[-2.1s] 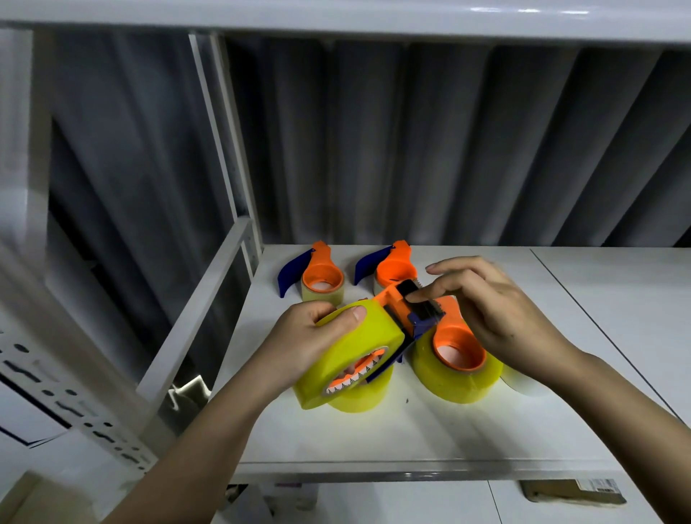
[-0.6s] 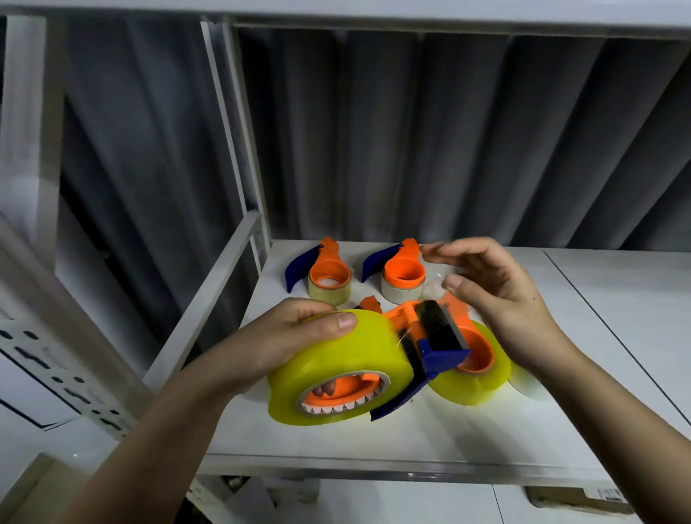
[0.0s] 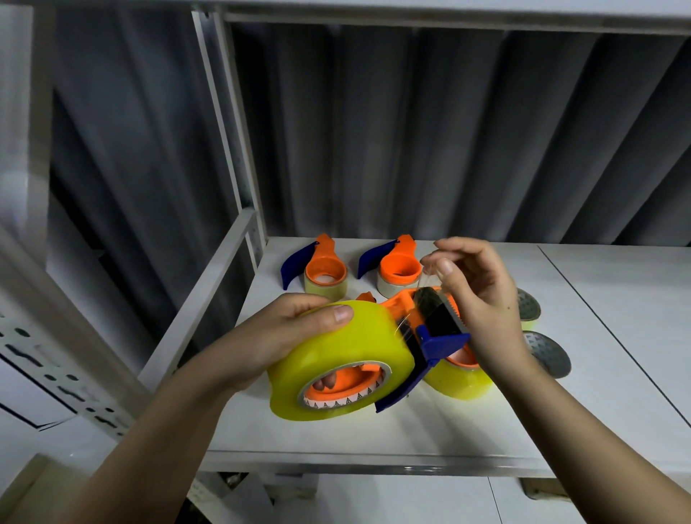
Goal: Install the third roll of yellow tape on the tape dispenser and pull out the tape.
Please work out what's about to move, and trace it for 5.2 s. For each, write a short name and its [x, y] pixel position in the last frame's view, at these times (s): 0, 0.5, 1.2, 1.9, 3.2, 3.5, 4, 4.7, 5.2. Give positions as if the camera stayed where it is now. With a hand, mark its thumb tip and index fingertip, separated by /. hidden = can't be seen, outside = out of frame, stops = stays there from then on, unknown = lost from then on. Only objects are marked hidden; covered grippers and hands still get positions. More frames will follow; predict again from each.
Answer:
orange and blue tape dispenser with large yellow roll: [362, 352] [359, 341] [398, 365] [409, 392] stops
left hand: [343, 300]/[348, 301] [342, 305]/[361, 305] [386, 340]/[397, 331] [401, 372]/[404, 374] [439, 350]/[444, 319] [436, 356]/[443, 317] [434, 365]/[439, 318] stops
right hand: [440, 258]/[434, 243] [445, 261]/[441, 276] [454, 259]/[464, 276] [462, 304]/[466, 319] [454, 292]/[464, 309] [464, 300]/[467, 313] [471, 296]/[476, 309] [473, 304]/[475, 319] [474, 299]/[481, 313]

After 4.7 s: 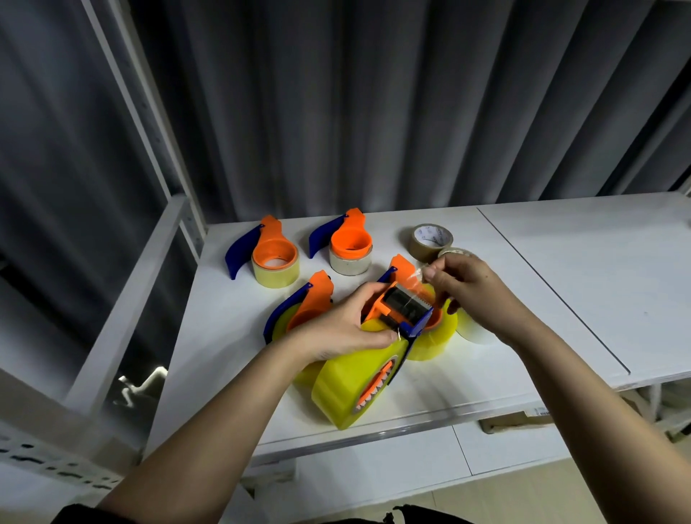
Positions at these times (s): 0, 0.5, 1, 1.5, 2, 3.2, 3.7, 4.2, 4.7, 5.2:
left hand: [395, 334]/[392, 285] [394, 334]/[393, 287] [392, 334]/[401, 293] [416, 275]/[418, 282] [428, 265]/[427, 278] [423, 259]/[425, 273] [431, 256]/[436, 272] [423, 265]/[426, 272] [421, 267]/[423, 277] [414, 264]/[414, 272]
right hand: [424, 268]/[427, 282] [425, 263]/[432, 276] [431, 258]/[431, 270] [427, 265]/[415, 279] [426, 263]/[420, 280] [429, 269]/[429, 278] [432, 271]/[422, 277] [426, 274]/[418, 283] [428, 262]/[425, 282] [414, 269]/[426, 265]

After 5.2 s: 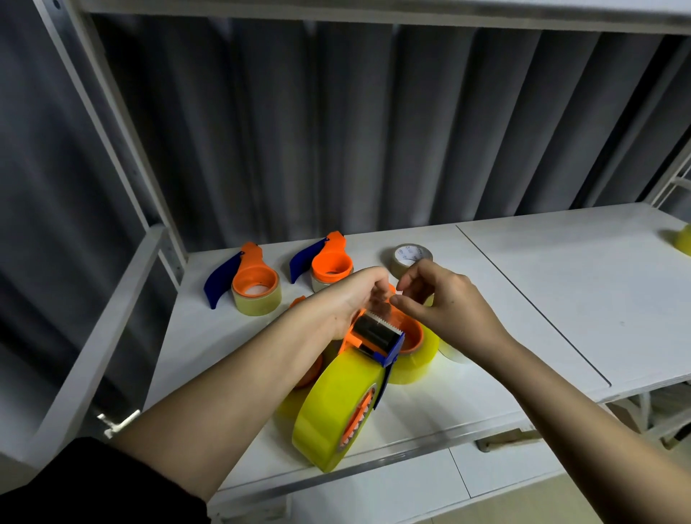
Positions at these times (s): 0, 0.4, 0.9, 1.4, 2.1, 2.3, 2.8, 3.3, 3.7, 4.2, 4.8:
left hand: [390, 288]/[389, 297] [385, 281]/[385, 299] [384, 277]/[386, 295] [372, 288]/[382, 294] [382, 284]/[388, 291] [382, 283]/[388, 291] [380, 283]/[386, 290] [384, 286]/[389, 293] [381, 288]/[382, 297] stops
right hand: [388, 294]/[400, 290] [397, 297]/[393, 303] [393, 294]/[390, 297] [404, 308]/[398, 301] [403, 305]/[402, 305] [405, 303]/[405, 303] [395, 308]/[392, 306] [405, 300]/[404, 307] [396, 294]/[389, 314] [391, 294]/[389, 321] [391, 303]/[386, 301]

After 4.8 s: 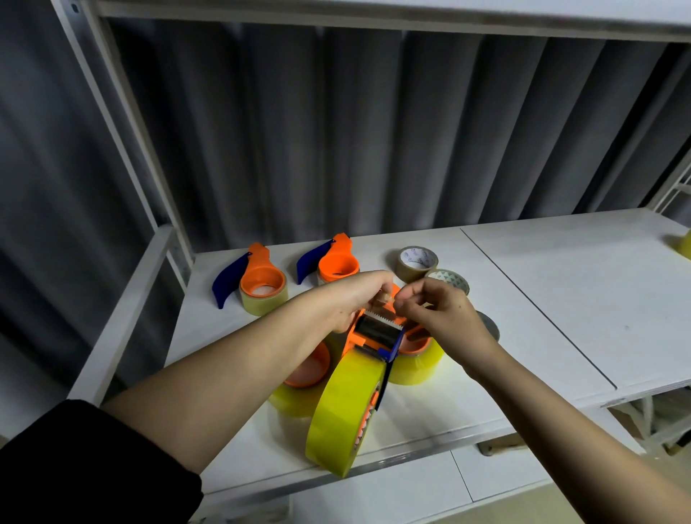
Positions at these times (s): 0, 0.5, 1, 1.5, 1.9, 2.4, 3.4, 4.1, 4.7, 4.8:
orange and blue tape dispenser with large yellow roll: [352, 398] [352, 399] [352, 400] [352, 398] [351, 397] [352, 395] [356, 389] [360, 376] [346, 351] [338, 350]
left hand: [392, 293]/[390, 297] [397, 288]/[394, 304] [379, 306]/[384, 303] [381, 314]/[382, 317] [376, 314]/[375, 316] [377, 307]/[379, 317] [345, 334]/[348, 330] [338, 348]/[335, 343] [315, 309]/[341, 330] [305, 309]/[324, 315]
right hand: [400, 303]/[396, 302] [393, 308]/[390, 307] [388, 316]/[384, 314] [388, 315]/[382, 318] [385, 314]/[382, 323] [392, 321]/[388, 325] [424, 320]/[390, 314] [439, 314]/[389, 310] [383, 302]/[382, 270] [388, 278]/[364, 268]

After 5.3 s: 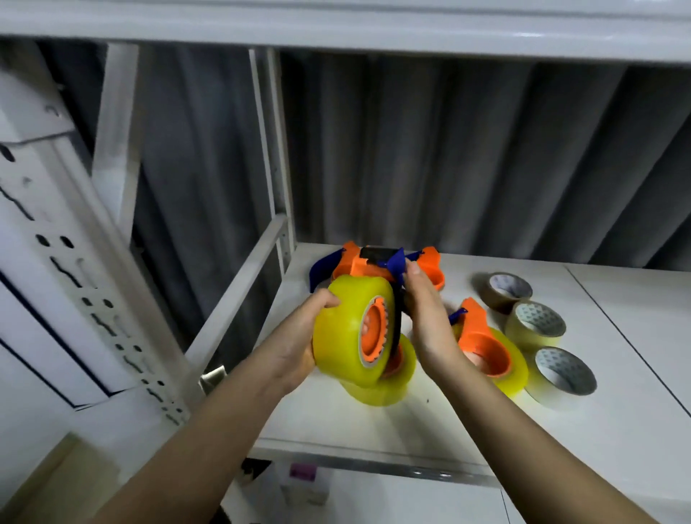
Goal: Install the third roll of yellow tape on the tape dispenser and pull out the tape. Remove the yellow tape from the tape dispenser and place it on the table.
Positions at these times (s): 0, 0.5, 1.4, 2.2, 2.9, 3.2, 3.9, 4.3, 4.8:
orange and blue tape dispenser with large yellow roll: [358, 322] [293, 327] [282, 346] [284, 345] [282, 351] stops
orange and blue tape dispenser: [338, 265] [338, 265] [338, 265] [338, 265] [342, 262] [342, 264] [376, 258] [379, 258] [381, 252]
small pale yellow tape roll: [350, 291] [350, 291] [350, 291] [350, 291] [354, 292] [350, 284] [385, 250] [382, 260] [385, 261]
left hand: [340, 293]/[348, 291] [321, 316]/[284, 334] [331, 348]/[314, 336] [320, 368]/[308, 335] [360, 272]/[355, 274] [366, 251]/[351, 250] [385, 245]/[390, 234] [360, 230]/[384, 246] [360, 230]/[377, 231]
right hand: [404, 265]/[395, 257] [350, 288]/[340, 293] [337, 333]/[310, 324] [335, 328]/[315, 327] [390, 281]/[382, 284] [390, 280]/[390, 270] [389, 247]/[393, 233] [386, 262]/[401, 230] [383, 251]/[402, 223]

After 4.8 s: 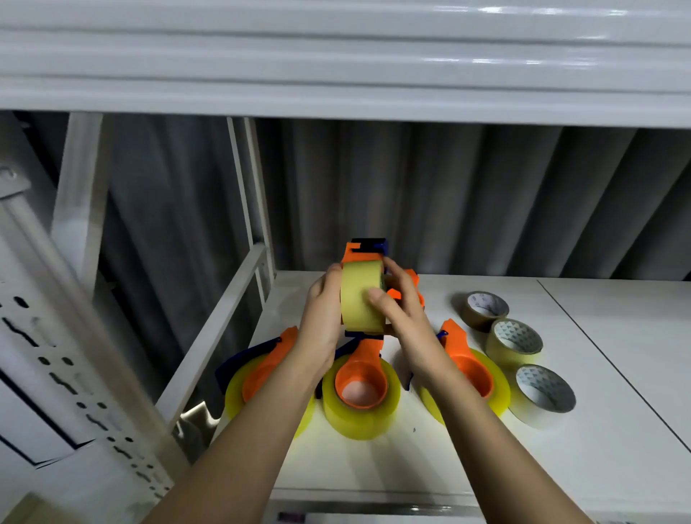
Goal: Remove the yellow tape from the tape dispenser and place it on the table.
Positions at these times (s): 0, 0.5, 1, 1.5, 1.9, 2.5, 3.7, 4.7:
orange and blue tape dispenser: [360, 283] [354, 290] [356, 283] [363, 282] [440, 295] [503, 306] [421, 281] [330, 302]
small pale yellow tape roll: [363, 295] [374, 299] [379, 295] [437, 281] [518, 307] [588, 386] [598, 389] [598, 389]
left hand: [337, 262]/[355, 262] [342, 262]/[357, 273] [341, 267]/[345, 265] [347, 266]/[365, 270] [425, 280]/[445, 280] [488, 291]/[504, 290] [416, 263]/[413, 261] [318, 301]/[315, 293]
right hand: [360, 285]/[379, 254] [362, 316]/[380, 256] [371, 287]/[382, 261] [422, 289]/[448, 240] [505, 304]/[525, 270] [585, 397]/[571, 348] [434, 265]/[431, 251] [346, 302]/[340, 281]

